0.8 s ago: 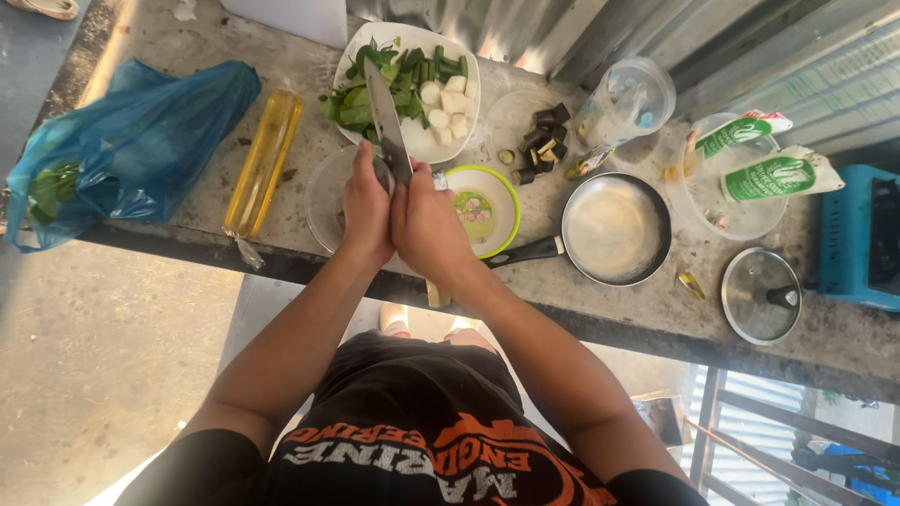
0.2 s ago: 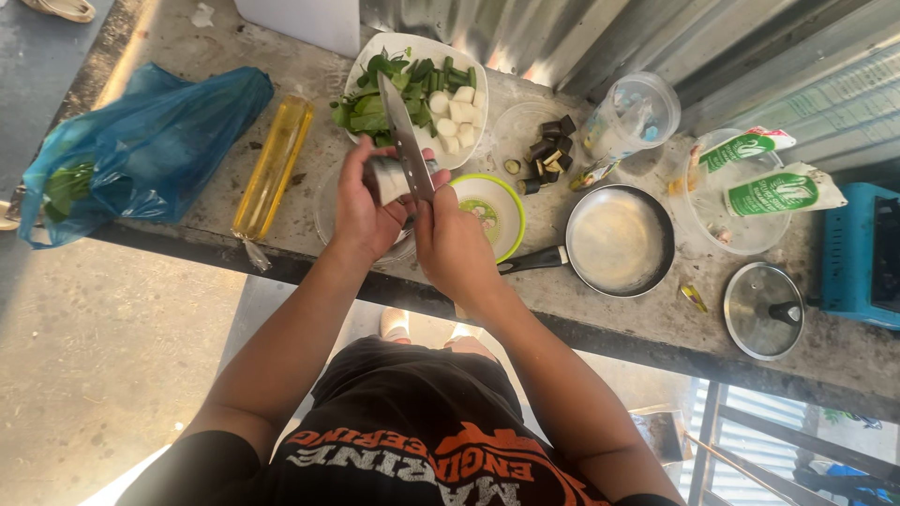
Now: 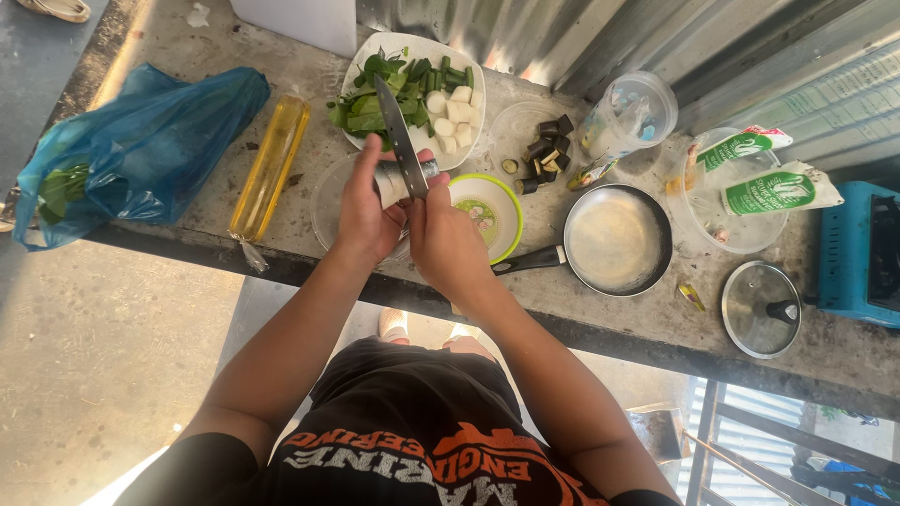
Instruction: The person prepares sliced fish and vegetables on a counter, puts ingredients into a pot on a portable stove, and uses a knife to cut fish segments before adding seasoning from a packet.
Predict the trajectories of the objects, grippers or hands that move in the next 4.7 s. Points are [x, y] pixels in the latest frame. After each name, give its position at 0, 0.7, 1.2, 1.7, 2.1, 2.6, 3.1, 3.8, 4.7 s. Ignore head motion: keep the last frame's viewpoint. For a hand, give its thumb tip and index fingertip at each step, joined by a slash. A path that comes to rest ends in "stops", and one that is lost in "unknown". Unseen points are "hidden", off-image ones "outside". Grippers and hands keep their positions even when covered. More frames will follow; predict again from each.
kitchen knife with tan handle: [412, 174] [406, 174] [400, 184] [389, 180] [390, 184] [388, 185] [390, 181] [530, 248] [542, 273]
silver fish tail piece: [395, 181] [397, 178] [391, 180] [385, 181] [385, 183] [383, 181] [376, 185] [327, 196] [352, 203]
left hand: [365, 141]/[408, 153] [387, 154]/[407, 156] [373, 159]/[389, 161] [369, 162]/[384, 161] [366, 165]/[381, 163] [365, 158]/[383, 161] [370, 163]/[394, 173] [315, 171]/[317, 163] [392, 226]/[417, 204]
right hand: [417, 205]/[429, 193] [408, 203]/[423, 205] [402, 215]/[418, 213] [398, 218]/[411, 212] [395, 221]/[410, 214] [394, 212]/[408, 212] [394, 211]/[407, 214] [522, 263]/[519, 268] [534, 285]/[537, 295]

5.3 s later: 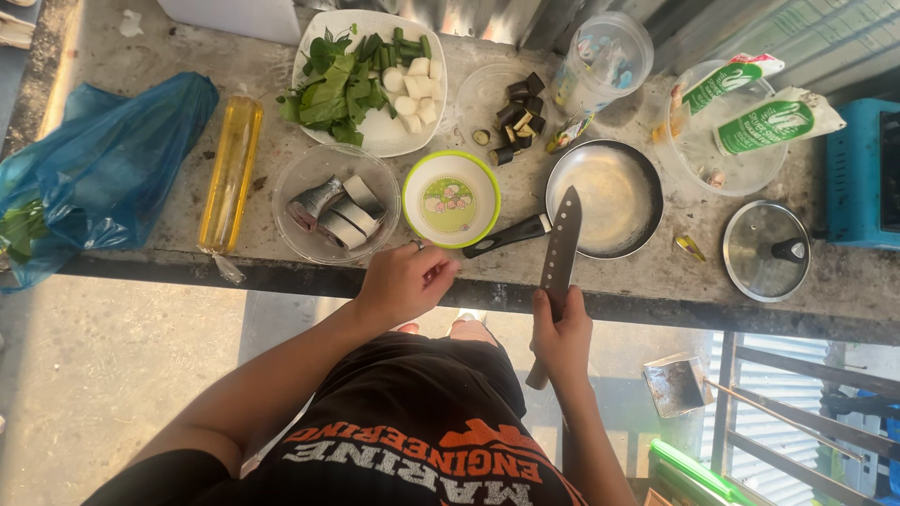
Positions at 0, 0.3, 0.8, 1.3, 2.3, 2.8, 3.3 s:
kitchen knife with tan handle: [555, 281] [526, 271] [493, 249] [413, 218] [385, 222] stops
left hand: [456, 271]/[442, 275] [432, 267]/[439, 260] [379, 262]/[373, 255] [323, 230]/[314, 243] [369, 168]/[365, 166] [490, 58]/[495, 57] [475, 71]/[482, 65]
right hand: [537, 293]/[546, 303] [514, 284]/[527, 290] [496, 284]/[494, 257] [429, 262]/[419, 224] [522, 233]/[531, 236] [545, 203]/[538, 193] [518, 149]/[515, 150]

